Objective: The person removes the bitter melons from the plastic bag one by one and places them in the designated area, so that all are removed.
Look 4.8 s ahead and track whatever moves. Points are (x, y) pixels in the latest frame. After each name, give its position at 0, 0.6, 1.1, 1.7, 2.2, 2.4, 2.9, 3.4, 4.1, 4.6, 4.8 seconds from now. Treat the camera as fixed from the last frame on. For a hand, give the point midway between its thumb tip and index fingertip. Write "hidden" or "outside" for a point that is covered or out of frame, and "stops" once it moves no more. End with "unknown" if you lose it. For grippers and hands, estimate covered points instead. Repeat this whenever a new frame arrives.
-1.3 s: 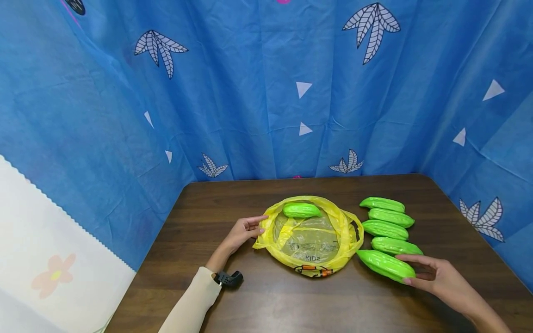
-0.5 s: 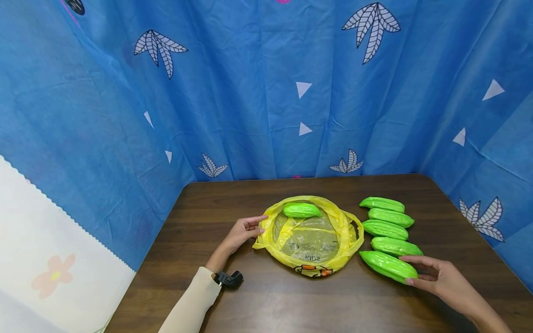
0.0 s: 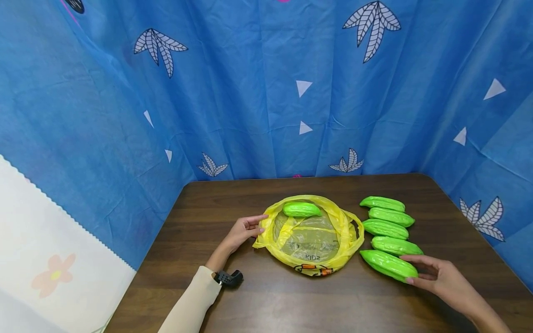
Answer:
right hand: (406, 271) (408, 269) (410, 268) (417, 263) (402, 245) (389, 238) (359, 228) (339, 219) (323, 211) (312, 211) (310, 210)

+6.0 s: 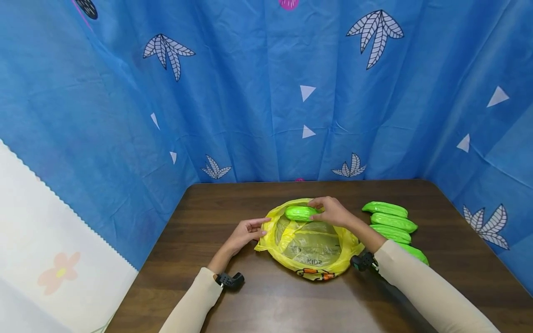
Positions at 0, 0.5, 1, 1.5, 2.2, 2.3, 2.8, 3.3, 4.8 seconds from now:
plump green bitter melon: (303, 214) (303, 214) (302, 214) (302, 213) (305, 212) (306, 213) (308, 216) (314, 215) (348, 221)
right hand: (309, 213) (309, 214) (309, 215) (308, 214) (311, 213) (311, 213) (314, 217) (322, 216) (359, 222)

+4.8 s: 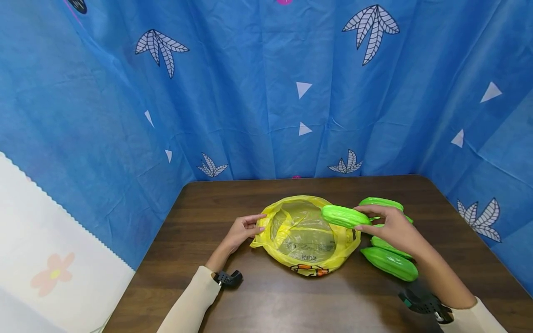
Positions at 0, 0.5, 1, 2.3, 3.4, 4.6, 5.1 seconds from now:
plump green bitter melon: (346, 217) (361, 225) (372, 233) (391, 267) (398, 280) stops
right hand: (356, 219) (373, 228) (385, 235) (407, 272) (412, 286) stops

